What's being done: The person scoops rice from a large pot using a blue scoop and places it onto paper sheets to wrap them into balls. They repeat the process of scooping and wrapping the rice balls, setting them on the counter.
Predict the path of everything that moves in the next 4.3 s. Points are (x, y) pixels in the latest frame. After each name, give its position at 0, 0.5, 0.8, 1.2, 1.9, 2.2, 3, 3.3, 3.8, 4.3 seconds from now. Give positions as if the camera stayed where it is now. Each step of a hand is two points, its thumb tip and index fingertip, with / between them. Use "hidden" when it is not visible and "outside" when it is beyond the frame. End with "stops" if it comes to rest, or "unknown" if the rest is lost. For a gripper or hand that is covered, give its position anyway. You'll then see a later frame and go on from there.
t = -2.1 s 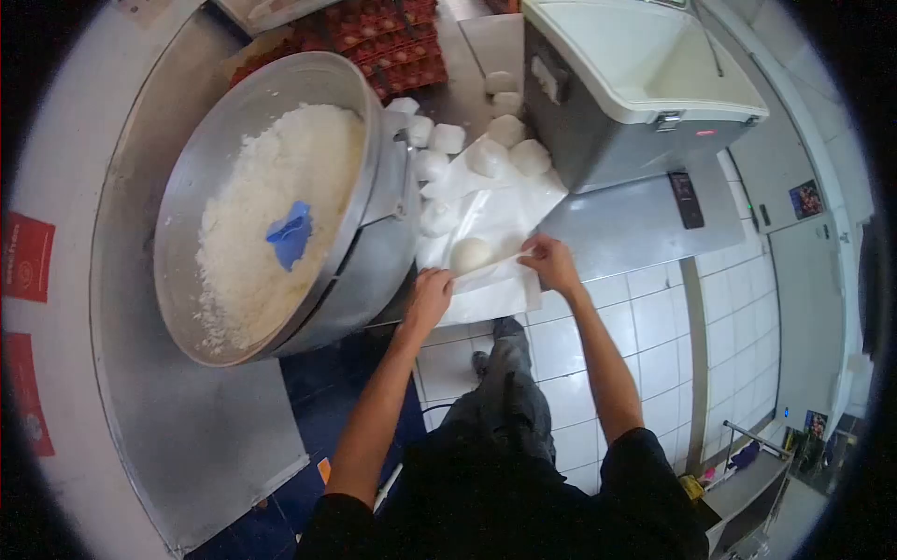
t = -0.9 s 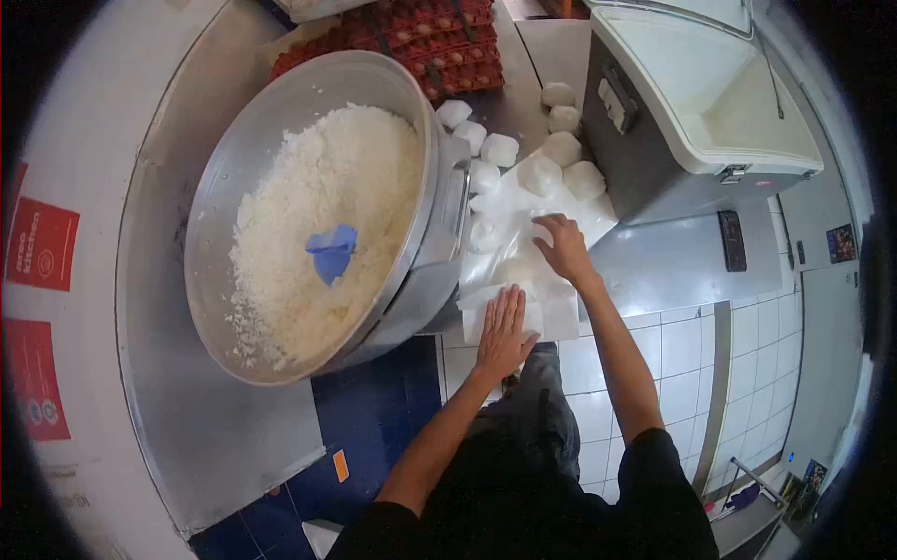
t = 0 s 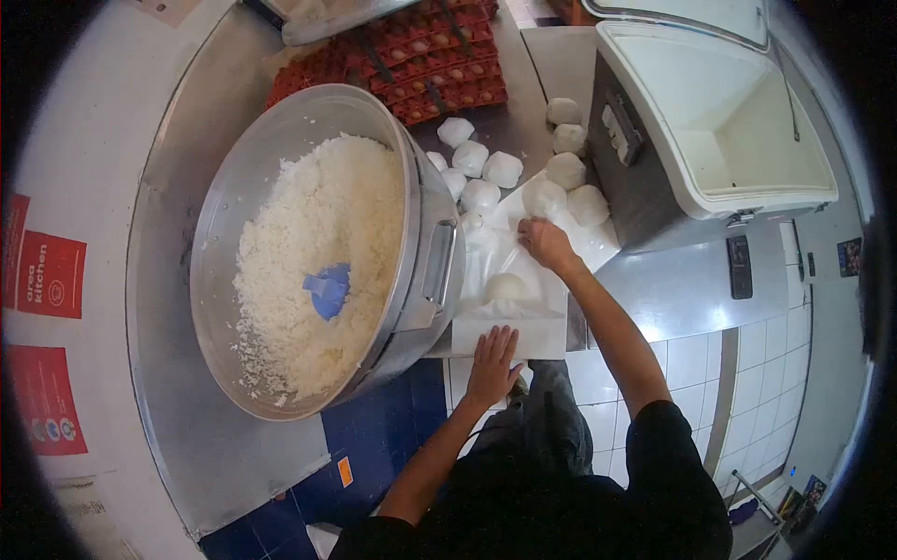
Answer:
white rice ball: (505, 290) (505, 290) (505, 290) (505, 290) (505, 290) (505, 290) (526, 329) (531, 322) (530, 314) (529, 312)
white wrapping paper sheet: (507, 283) (529, 298) (522, 300) (522, 292) (524, 312) (516, 320) (524, 326) (531, 321) (530, 314) (529, 312)
left hand: (522, 362)/(515, 328) (545, 386)/(539, 350) (548, 381)/(538, 335) (545, 372)/(544, 331) (560, 371)/(550, 329) (561, 375)/(548, 334) (538, 375)/(529, 335) (502, 340)/(504, 324) (499, 324)/(504, 311) (516, 314)/(504, 311)
right hand: (523, 238)/(525, 229) (557, 253)/(557, 242) (504, 262)/(495, 243) (553, 260)/(556, 238) (556, 278)/(547, 269) (533, 305)/(527, 290) (539, 350)/(537, 320) (556, 339)/(559, 318) (563, 311)/(560, 306) (540, 309)/(553, 308)

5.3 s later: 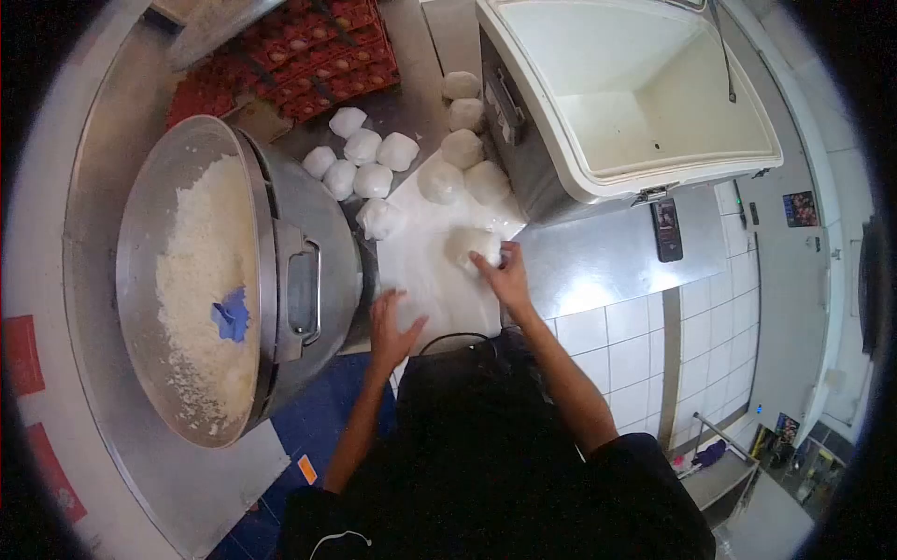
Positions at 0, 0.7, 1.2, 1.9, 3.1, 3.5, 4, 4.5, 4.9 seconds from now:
blue plastic scoop: (231, 315) (231, 315) (231, 324) (230, 233) (155, 350) (437, 368) (443, 302) (428, 311) (448, 300)
white rice ball: hidden hidden hidden hidden (224, 203) (491, 278) (466, 281) (452, 283) (445, 283)
left hand: (426, 313)/(405, 286) (408, 345)/(402, 320) (385, 358)/(382, 333) (400, 356)/(389, 325) (384, 374)/(386, 334) stops
right hand: (473, 251)/(494, 243) (486, 279)/(492, 264) (234, 331)/(216, 300) (235, 264)/(245, 244) (148, 360)/(167, 391) (458, 393)/(441, 407) (449, 328)/(461, 323) (433, 343)/(439, 337) (452, 328)/(461, 320)

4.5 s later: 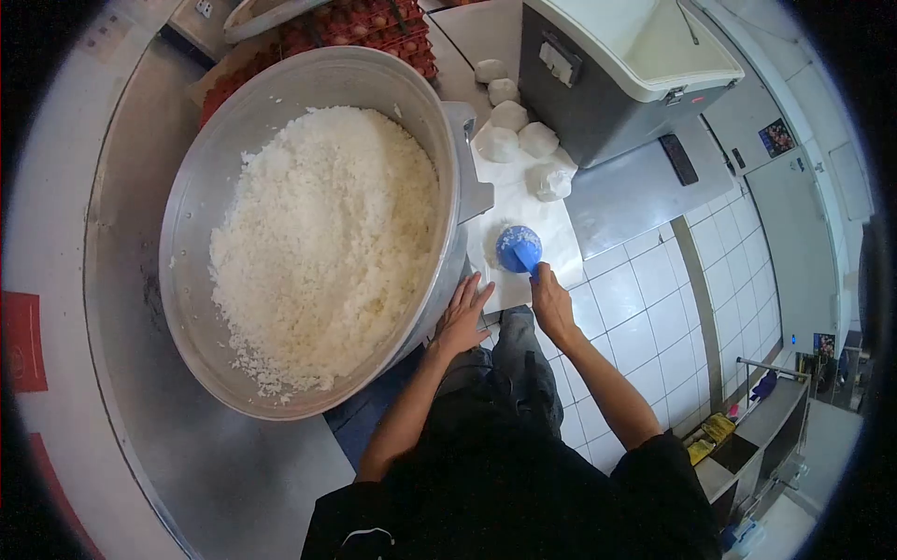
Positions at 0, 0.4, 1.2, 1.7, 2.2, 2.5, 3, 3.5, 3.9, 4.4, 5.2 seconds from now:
blue plastic scoop: (520, 249) (539, 233) (533, 243) (522, 248) (518, 245) (518, 240) (524, 224) (570, 239) (550, 270) (562, 247) (514, 204)
left hand: (490, 329)/(493, 280) (487, 329)/(491, 280) (490, 326)/(493, 278) (492, 310)/(490, 276) (502, 307)/(492, 279) (521, 297)/(495, 279) (514, 288)/(492, 277) (517, 293)/(512, 293) (528, 289)/(520, 283) (523, 292)/(523, 294) (514, 286)/(511, 287)
right hand: (534, 276)/(539, 267) (551, 253)/(555, 248) (560, 250)/(565, 242) (549, 246)/(557, 240) (558, 251)/(553, 237) (551, 246)/(553, 237) (556, 232)/(562, 225) (595, 239)/(605, 251) (565, 287)/(582, 298) (579, 257)/(577, 280) (520, 178)/(516, 168)

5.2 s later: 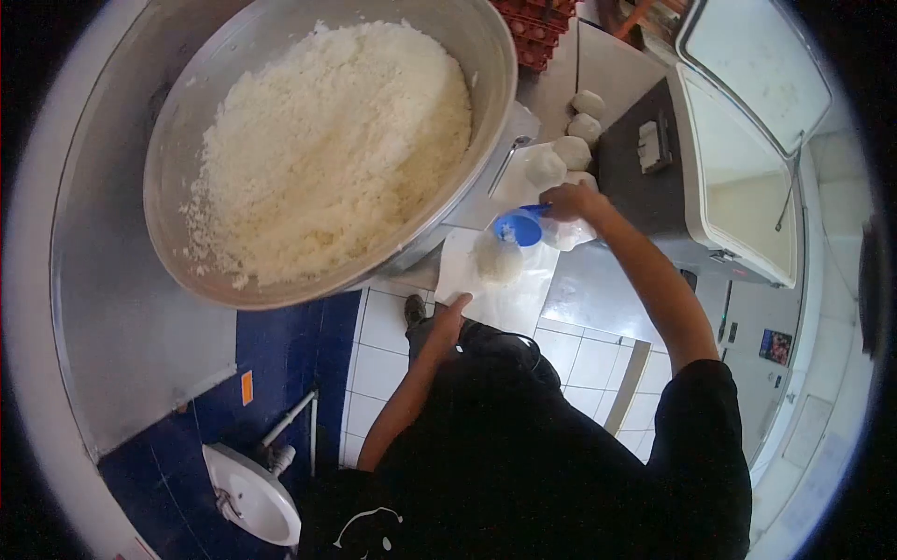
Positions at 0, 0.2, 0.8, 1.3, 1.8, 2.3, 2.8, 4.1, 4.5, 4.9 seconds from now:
blue plastic scoop: (520, 225) (523, 221) (475, 305) (480, 291) (593, 257) (311, 189) stops
white rice ball: (563, 232) (563, 232) (563, 232) (563, 232) (563, 232) (563, 232) (563, 232) (563, 230) (595, 260) (601, 263)
white wrapping paper sheet: (498, 277) (498, 277) (498, 277) (498, 277) (498, 277) (498, 277) (500, 264) (499, 250) stops
left hand: (467, 294)/(465, 292) (465, 294)/(459, 288) (449, 304)/(446, 299) (445, 305)/(445, 304) (431, 320)/(425, 315) (442, 300)/(451, 295) (467, 253)/(467, 249) (514, 304)/(519, 262) stops
right hand: (541, 210)/(544, 199) (548, 210)/(552, 206) (489, 321)/(484, 341) (483, 314)/(484, 331) (594, 304)/(576, 304) (311, 183)/(332, 144) (521, 292)/(533, 270) (554, 248)/(579, 217) (583, 269)/(607, 247) (554, 295)/(559, 303)

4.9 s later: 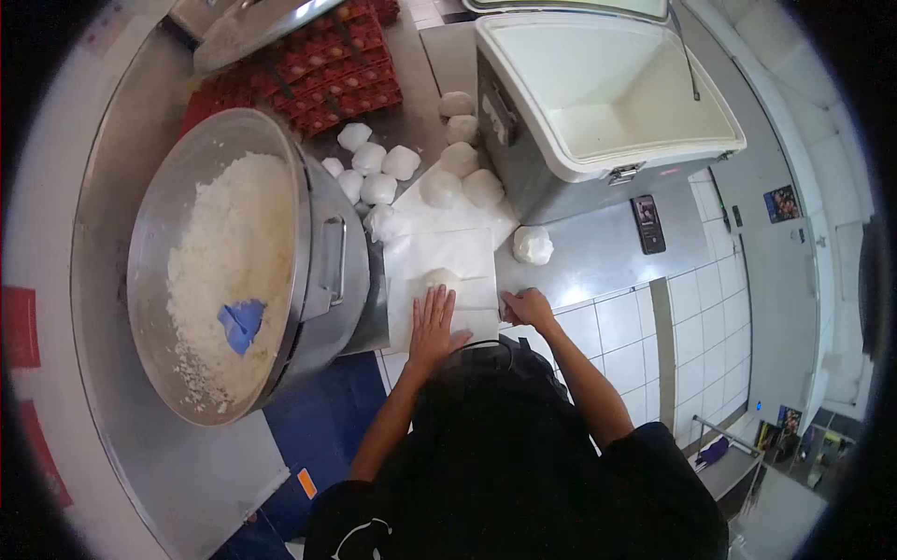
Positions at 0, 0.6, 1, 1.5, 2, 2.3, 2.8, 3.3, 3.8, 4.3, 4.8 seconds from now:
white rice ball: (440, 283) (440, 283) (440, 283) (440, 283) (440, 290) (441, 295) (441, 302) (445, 293) (438, 285) stops
left hand: (470, 329)/(450, 288) (484, 338)/(477, 294) (473, 335)/(458, 294) (482, 330)/(463, 290) (476, 327)/(447, 288) (472, 326)/(444, 288) (459, 337)/(438, 308) (430, 315)/(418, 288) (416, 296)/(417, 287) (409, 284)/(408, 279) (439, 261)/(426, 267)
right hand: (507, 295)/(517, 300) (477, 280)/(501, 287) (477, 305)/(494, 302) (472, 259)/(478, 224) (423, 260)/(421, 244) (438, 252)/(436, 244) (451, 310)/(437, 283) (466, 324)/(461, 298) (467, 283)/(467, 278) (456, 271)/(463, 270) (436, 292)/(448, 271)

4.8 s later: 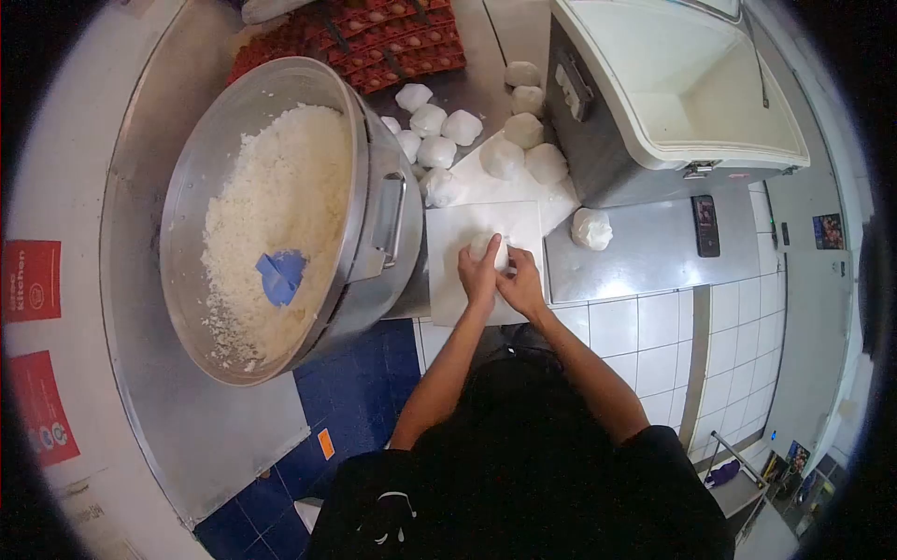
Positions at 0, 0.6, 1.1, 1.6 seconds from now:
white rice ball: (489, 252) (492, 250) (525, 216) (537, 200)
left hand: (497, 233)/(481, 238) (461, 228)/(486, 231) (506, 287)/(483, 248) (487, 288)/(463, 254)
right hand: (489, 265)/(504, 245) (487, 254)/(488, 245) (525, 204)/(547, 211) (530, 228)/(540, 195)

